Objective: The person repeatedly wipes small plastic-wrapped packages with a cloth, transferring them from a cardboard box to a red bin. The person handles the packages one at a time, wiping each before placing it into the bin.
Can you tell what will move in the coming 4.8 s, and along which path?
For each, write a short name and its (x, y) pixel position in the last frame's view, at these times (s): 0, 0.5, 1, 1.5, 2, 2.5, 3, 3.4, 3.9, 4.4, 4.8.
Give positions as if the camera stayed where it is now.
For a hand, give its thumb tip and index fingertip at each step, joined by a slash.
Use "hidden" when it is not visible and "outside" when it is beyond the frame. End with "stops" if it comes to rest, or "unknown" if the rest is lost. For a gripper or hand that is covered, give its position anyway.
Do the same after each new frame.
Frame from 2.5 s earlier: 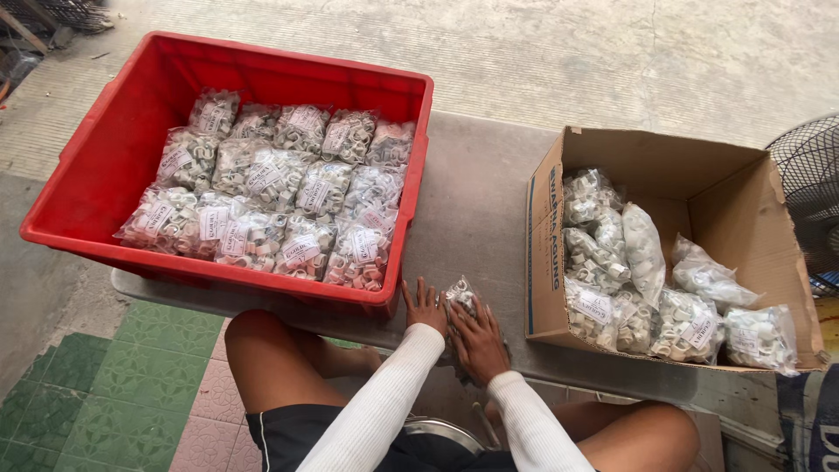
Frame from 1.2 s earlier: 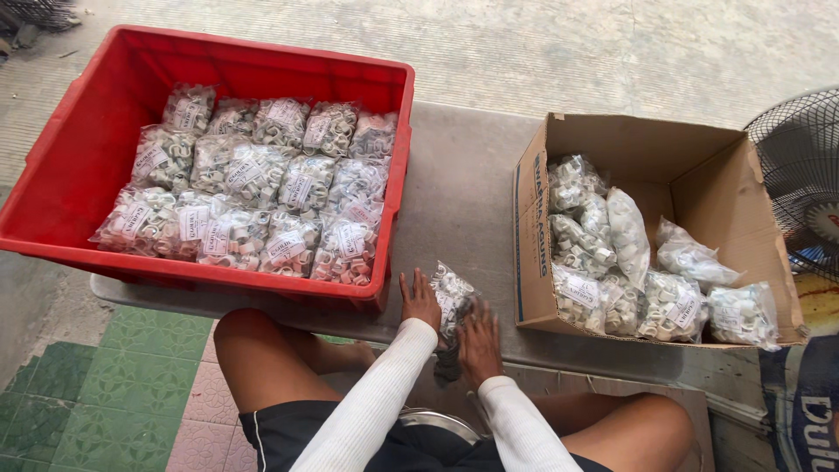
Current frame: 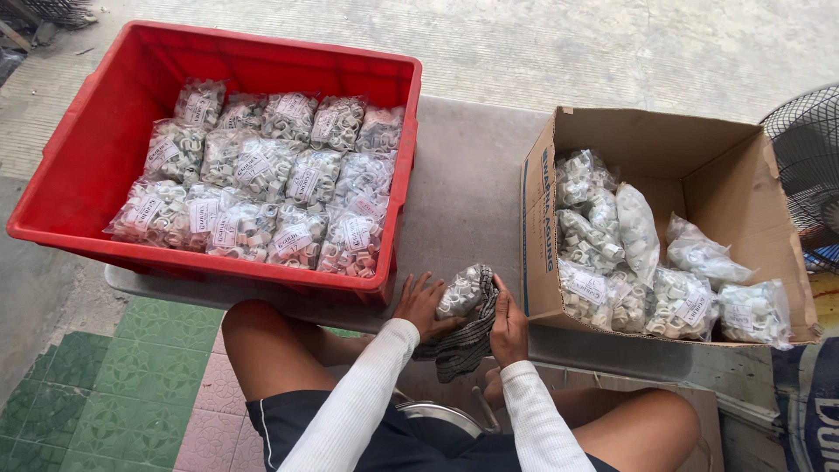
clear plastic bag of small white parts: (460, 294) (460, 305) (459, 298) (470, 290) (467, 297) (467, 280) (462, 288) (456, 293) (463, 299) (464, 298) (457, 311)
dark checkered cloth: (468, 336) (465, 336) (464, 339) (459, 345) (479, 337) (478, 333) (482, 332) (474, 321) (464, 343) (481, 329) (493, 321)
left hand: (460, 321)/(445, 287) (459, 321)/(459, 294) (461, 314)/(454, 294) (447, 302)/(442, 291) (473, 321)/(459, 297) (473, 318)/(453, 297) (450, 320)/(450, 296) (459, 317)/(439, 277) (448, 317)/(443, 281) (446, 317)/(438, 287) (459, 329)/(428, 298)
right hand: (506, 292)/(494, 273) (475, 292)/(474, 271) (474, 290)/(474, 267) (444, 325)/(439, 299) (501, 281)/(490, 273) (495, 287)/(476, 271) (495, 271)/(490, 257) (491, 286)/(481, 273) (452, 310)/(452, 289) (443, 325)/(439, 301) (505, 254)/(501, 231)

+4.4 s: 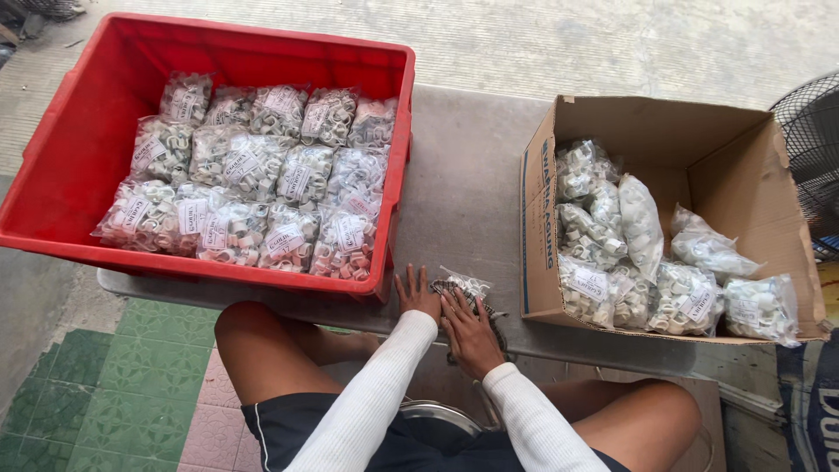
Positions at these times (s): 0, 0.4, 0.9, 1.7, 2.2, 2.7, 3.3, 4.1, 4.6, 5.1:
clear plastic bag of small white parts: (463, 294) (456, 306) (457, 301) (465, 295) (469, 298) (464, 297) (458, 303) (460, 298) (454, 310) (460, 286)
dark checkered cloth: (480, 328) (491, 317) (493, 270) stops
left hand: (445, 312)/(436, 282) (459, 324)/(426, 293) (462, 297)/(429, 276) (466, 288)/(448, 285) (472, 287)/(453, 294) (464, 295)/(450, 289) (468, 300)/(449, 297) (466, 298)/(447, 295) (464, 293)/(448, 291) (455, 297)/(447, 278)
right hand: (442, 322)/(437, 298) (504, 248)/(500, 225) (463, 299)/(481, 285) (458, 314)/(461, 293) (465, 298)/(467, 296) (464, 303)/(466, 292) (455, 313)/(459, 297) (452, 317)/(461, 301) (451, 307)/(461, 298) (452, 314)/(455, 287)

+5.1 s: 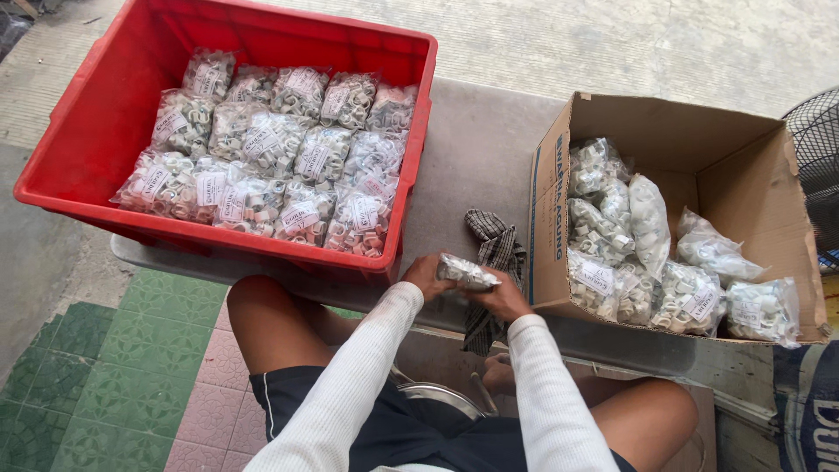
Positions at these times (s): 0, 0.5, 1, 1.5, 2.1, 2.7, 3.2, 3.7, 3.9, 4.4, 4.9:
clear plastic bag of small white parts: (467, 274) (456, 288) (454, 285) (448, 294) (447, 293) (447, 289) (480, 218) (426, 121) (361, 94) (272, 78) (242, 110)
left hand: (461, 285)/(454, 266) (456, 318)/(449, 287) (450, 301)/(458, 264) (439, 287)/(456, 259) (430, 303)/(449, 262) (430, 297)/(448, 260) (463, 256)/(483, 186) (405, 163)/(416, 76) (342, 134)/(341, 52) (255, 106)/(244, 40) (260, 119)/(253, 84)
right hand: (458, 301)/(462, 275) (464, 347)/(456, 279) (449, 309)/(459, 269) (448, 334)/(454, 264) (447, 329)/(450, 263) (445, 324)/(446, 264) (475, 262)/(482, 193) (412, 157)/(414, 78) (338, 120)/(339, 46) (235, 83)/(236, 28) (242, 105)/(240, 80)

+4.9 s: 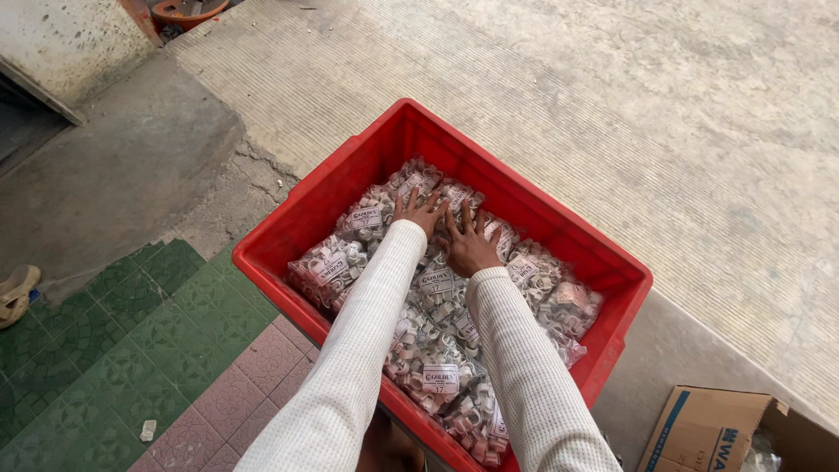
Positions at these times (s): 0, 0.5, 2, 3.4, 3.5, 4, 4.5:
clear plastic bag of small white parts: (419, 207) (430, 188) stops
left hand: (438, 238)/(447, 204) (441, 245)/(446, 211) outside outside outside outside outside
right hand: (438, 240)/(446, 212) (437, 255)/(449, 229) outside outside outside outside outside

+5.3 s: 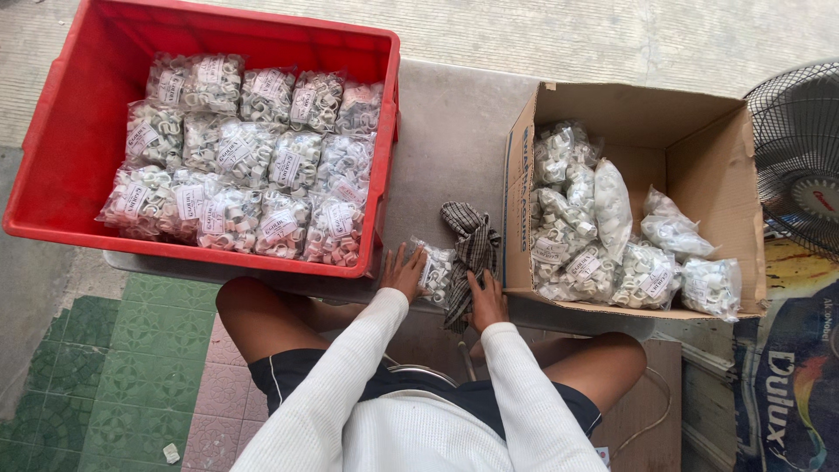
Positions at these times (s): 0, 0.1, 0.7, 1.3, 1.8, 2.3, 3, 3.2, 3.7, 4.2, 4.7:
dark checkered cloth: (471, 260) (468, 264) (432, 312) (462, 277) (459, 284) (436, 266) (444, 297) (415, 272) (423, 271) (426, 284) (425, 293)
left hand: (426, 292)/(424, 254) (425, 292)/(425, 254) (411, 286)/(423, 251) (415, 277)/(420, 253) (414, 272)/(420, 251) (422, 285)/(421, 247) (417, 263)/(422, 249) (417, 262)/(419, 250) (415, 259)/(421, 245) (416, 261)/(425, 245) (413, 267)/(419, 246)
right hand: (467, 316)/(469, 271) (473, 310)/(465, 285) (437, 298)/(439, 281) (415, 285)/(409, 266) (414, 306)/(412, 282) (452, 256)/(458, 252) (408, 307)/(409, 284) (443, 256)/(444, 241) (448, 252)/(453, 240) (448, 259)/(452, 250) (438, 270)/(453, 257)

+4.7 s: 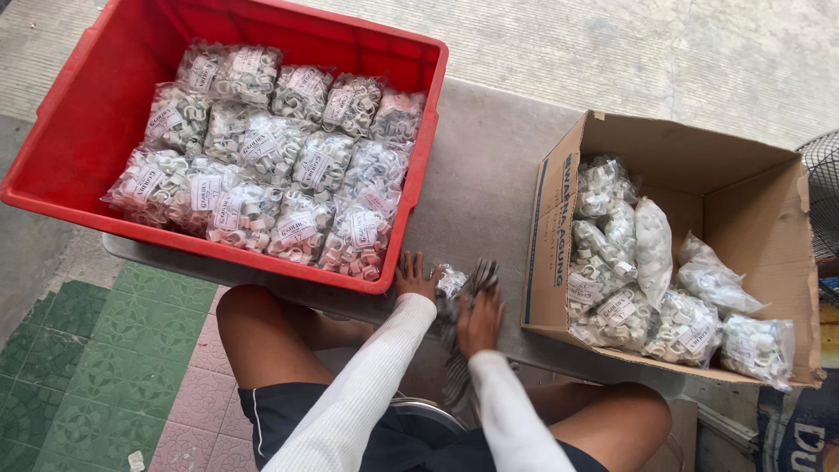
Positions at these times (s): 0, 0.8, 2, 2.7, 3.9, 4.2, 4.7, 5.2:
dark checkered cloth: (464, 323) (447, 312) (487, 359) (448, 311) (452, 312) (451, 312) (451, 322) (448, 342)
right hand: (462, 296)/(478, 284) (457, 288)/(466, 267) (436, 333)/(436, 313) (453, 291)/(464, 273) (464, 281)/(472, 273) (464, 277)/(474, 270) (463, 294)/(478, 275) (447, 333)/(441, 305)

